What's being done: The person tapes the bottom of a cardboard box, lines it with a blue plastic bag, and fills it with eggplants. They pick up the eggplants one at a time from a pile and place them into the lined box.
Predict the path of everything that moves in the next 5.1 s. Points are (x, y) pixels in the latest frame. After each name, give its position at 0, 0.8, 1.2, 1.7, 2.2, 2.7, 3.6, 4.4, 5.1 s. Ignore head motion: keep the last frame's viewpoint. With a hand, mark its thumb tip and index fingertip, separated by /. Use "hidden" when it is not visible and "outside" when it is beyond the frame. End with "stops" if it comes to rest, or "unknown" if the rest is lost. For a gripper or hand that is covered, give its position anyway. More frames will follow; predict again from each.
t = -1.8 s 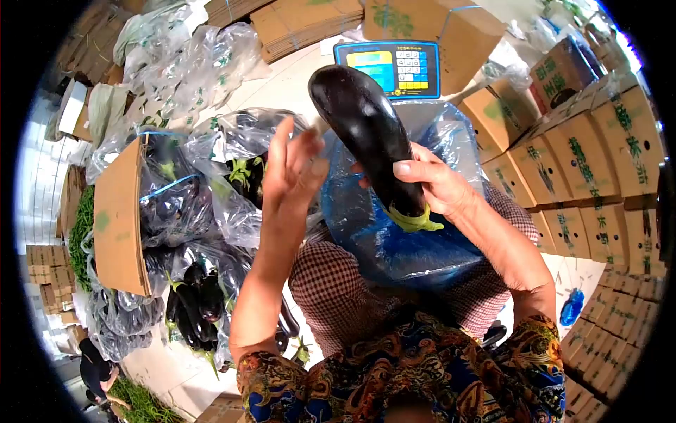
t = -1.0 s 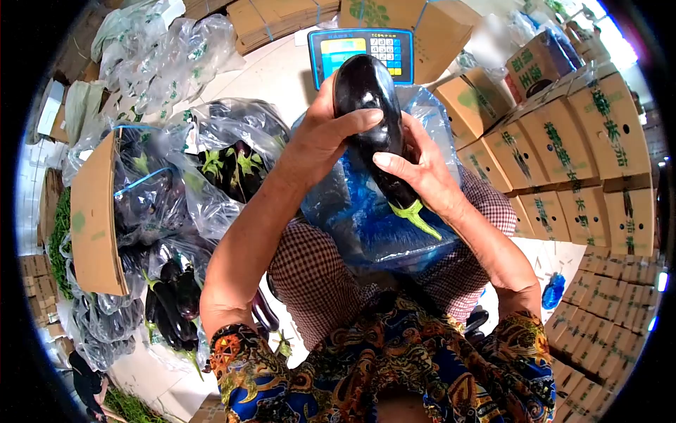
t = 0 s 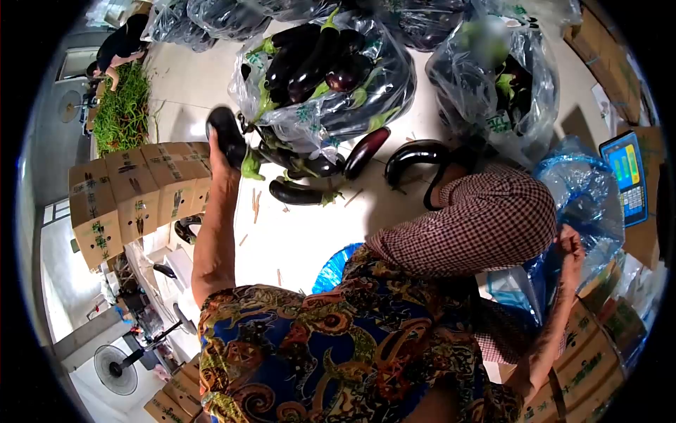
thick glossy dark eggplant: (229, 137) (273, 176) (273, 176) (273, 176) (273, 176) (273, 176) (273, 176) (273, 176) hidden
dark eggplant with reddish tip: hidden hidden hidden hidden (555, 90) (546, 48) (315, 152) (337, 141) (251, 158)
clear plastic bag of eggplants: (496, 90) (496, 90) (503, 76) (495, 83) (496, 84) (504, 88) (491, 82) stops
left hand: (215, 127)/(226, 118) (457, 121)/(460, 106) (545, 68)/(545, 64) (523, 89)/(518, 80) (542, 80)/(541, 85) (516, 39)/(524, 48) (281, 154)/(328, 153) (306, 142)/(352, 136) (260, 163)/(250, 162)
right hand: (567, 233)/(562, 227) (570, 218)/(568, 215) (532, 125)/(534, 114) (553, 127)/(558, 116) (553, 119)/(556, 107) (544, 132)/(543, 113) (484, 146)/(485, 130) (494, 155)/(496, 141) (481, 164)/(493, 135)

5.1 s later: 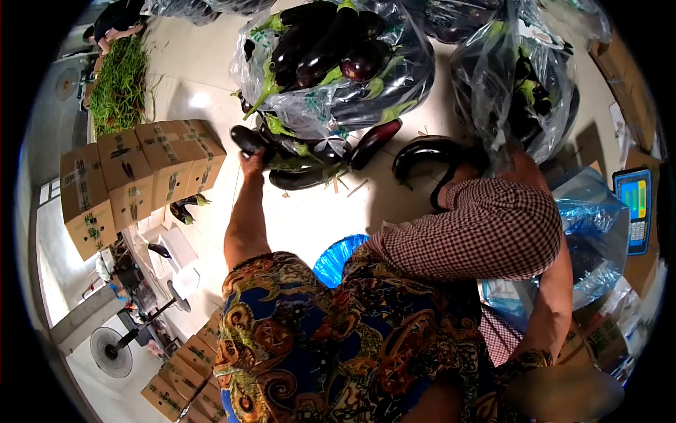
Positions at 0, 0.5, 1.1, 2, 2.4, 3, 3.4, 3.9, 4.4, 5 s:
purple eggplant with long stem: hidden hidden (482, 68) (535, 104) (644, 210) (582, 298) (581, 301) (573, 286) (552, 257) hidden
left hand: (260, 146)/(249, 144) (343, 158)/(348, 152) (454, 88)/(453, 75) (519, 73)/(531, 118) (634, 220)/(628, 166) (591, 224)/(587, 208) (595, 223)/(591, 209) (618, 243)/(612, 236) (593, 231)/(597, 230) (537, 85)/(535, 80)
right hand: (496, 174)/(511, 144) (499, 163)/(500, 165) (484, 163)/(484, 151) (577, 129)/(550, 121) unknown

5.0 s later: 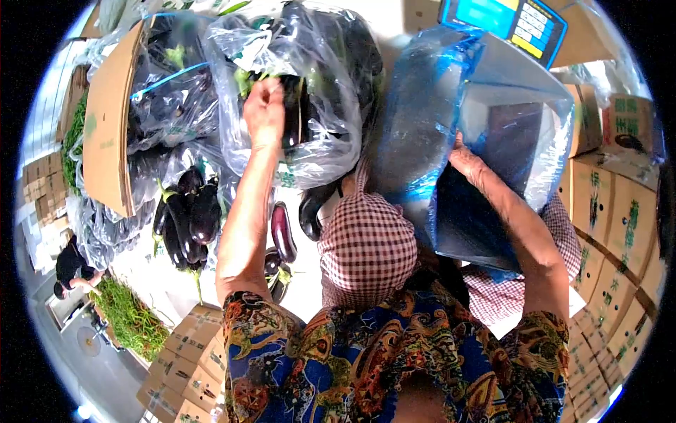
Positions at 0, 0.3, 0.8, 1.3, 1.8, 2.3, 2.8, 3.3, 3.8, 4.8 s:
long dark purple eggplant: (293, 111) (290, 110) (259, 141) (238, 190) (220, 227) (222, 253) (221, 316) (238, 308) (278, 335) (240, 319)
blue plastic liner bag: (475, 148) (475, 148) (474, 145) (474, 154) (473, 168) (472, 152) (475, 144) (500, 106) (502, 105) (478, 142)
left hand: (280, 88)/(277, 84) (301, 108)/(274, 107) (232, 138)/(262, 139) (205, 213)/(257, 176) (195, 243)/(240, 185) (208, 263)/(233, 218) (207, 315)/(211, 305) (227, 307)/(230, 305) (270, 333)/(269, 341) (331, 105)/(309, 101)
right hand: (434, 139)/(442, 124) (434, 144)/(443, 130) (436, 163)/(442, 130) (453, 155)/(464, 154) (446, 170)/(450, 164) (453, 175)/(460, 174) (460, 181)/(449, 169) (487, 170)/(483, 152) (490, 159)/(487, 148) (367, 118)/(359, 111)

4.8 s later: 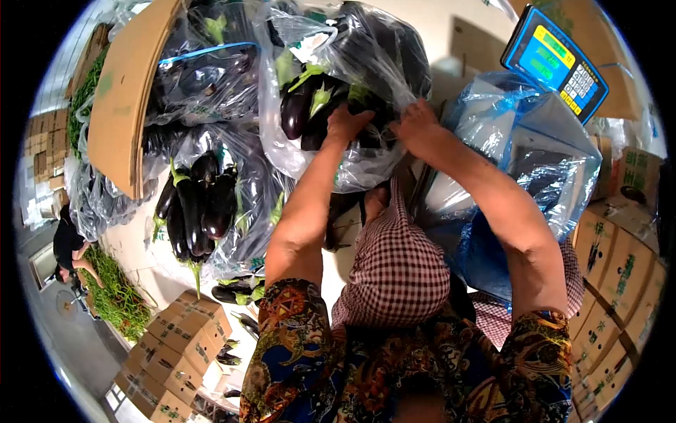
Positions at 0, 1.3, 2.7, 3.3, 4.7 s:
plump dark eggplant: (361, 118) (291, 164) (466, 151) (449, 150) (289, 307)
clear plastic bag of eggplants: (343, 97) (354, 117) (354, 117) (354, 117) (337, 121)
left hand: (371, 116)/(347, 107) (266, 140)/(267, 120) (434, 76)/(437, 76) (431, 67)/(412, 60) (306, 287)/(300, 281)
right hand: (409, 138)/(402, 129) (330, 213)/(324, 172) (516, 183)/(456, 160) (518, 178)/(441, 155) (411, 160)/(383, 143)

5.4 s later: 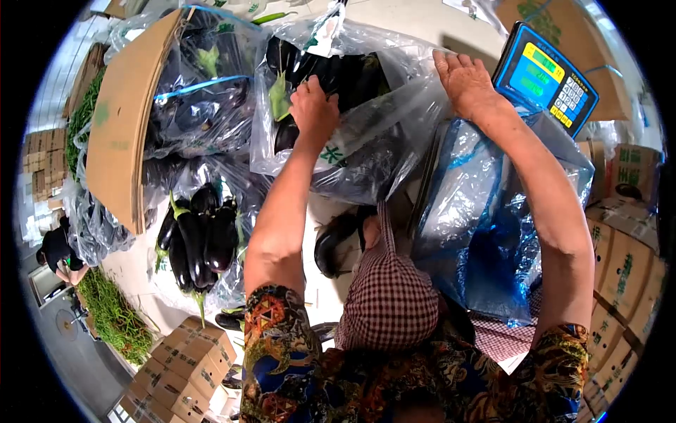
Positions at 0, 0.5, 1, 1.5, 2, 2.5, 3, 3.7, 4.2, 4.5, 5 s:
slender purple eggplant with pale scar: hidden (330, 89) (356, 102) (374, 120) (529, 240) (511, 223) hidden hidden hidden hidden hidden
long straight dark eggplant: hidden hidden hidden hidden hidden hidden hidden hidden (356, 143) (329, 150) (375, 120)
clear plastic bag of eggplants: (346, 111) (345, 102) (348, 105) (406, 138) (406, 138) (406, 138) (347, 118) (355, 118) (353, 117) (351, 122) (385, 157)
blue plastic liner bag: (496, 217) (496, 217) (496, 217) (496, 217) (496, 217) (496, 217) (492, 222) (483, 224) stops
left hand: (337, 96)/(317, 80) (320, 124)/(305, 111) (354, 109)/(353, 112) (328, 162)/(387, 159) (523, 242)/(518, 214) (405, 189)/(393, 143) (371, 183)/(370, 154) (390, 131)/(369, 116) (354, 133)/(337, 123) (298, 130)/(268, 104) (251, 114)/(260, 87)
right hand: (454, 87)/(438, 52) (429, 84)/(432, 50) (437, 96)/(437, 70) (438, 105)/(417, 63) (523, 266)/(544, 213) (502, 205)/(506, 192) (509, 230)/(512, 220) (437, 166)/(433, 161) (430, 160)/(416, 142) (420, 154)/(402, 114) (465, 145)/(438, 126)

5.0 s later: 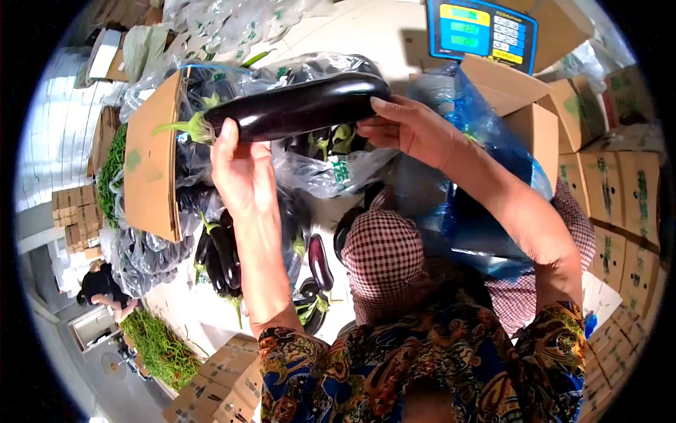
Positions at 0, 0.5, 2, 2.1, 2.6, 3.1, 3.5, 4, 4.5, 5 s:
long straight dark eggplant: (294, 109) (582, 233) (495, 331) (498, 332) hidden hidden hidden hidden hidden hidden
large curved dark eggplant: hidden hidden hidden hidden hidden hidden hidden (363, 106) (357, 109) (282, 112)
clear plastic bag of eggplants: (322, 137) (322, 137) (322, 137) (322, 137) (322, 137) (322, 137) (311, 107) (311, 111) (309, 106) (318, 109)
left hand: (223, 124)/(228, 111) (596, 179)/(587, 174) (497, 188)/(484, 178) (494, 186)/(482, 176) (454, 113)/(448, 100) (351, 118)/(351, 117) (366, 80)/(376, 66) (376, 101)/(359, 96) (367, 96)/(362, 95) (261, 157)/(283, 146)
right hand: (373, 104)/(366, 101) (562, 266)/(592, 226) (484, 337)/(487, 333) (490, 336)/(495, 330) (562, 293)/(565, 287) (456, 177)/(451, 169) (383, 126)/(374, 119) (396, 112)/(396, 111) (399, 114)/(400, 114) (383, 111)/(375, 104)

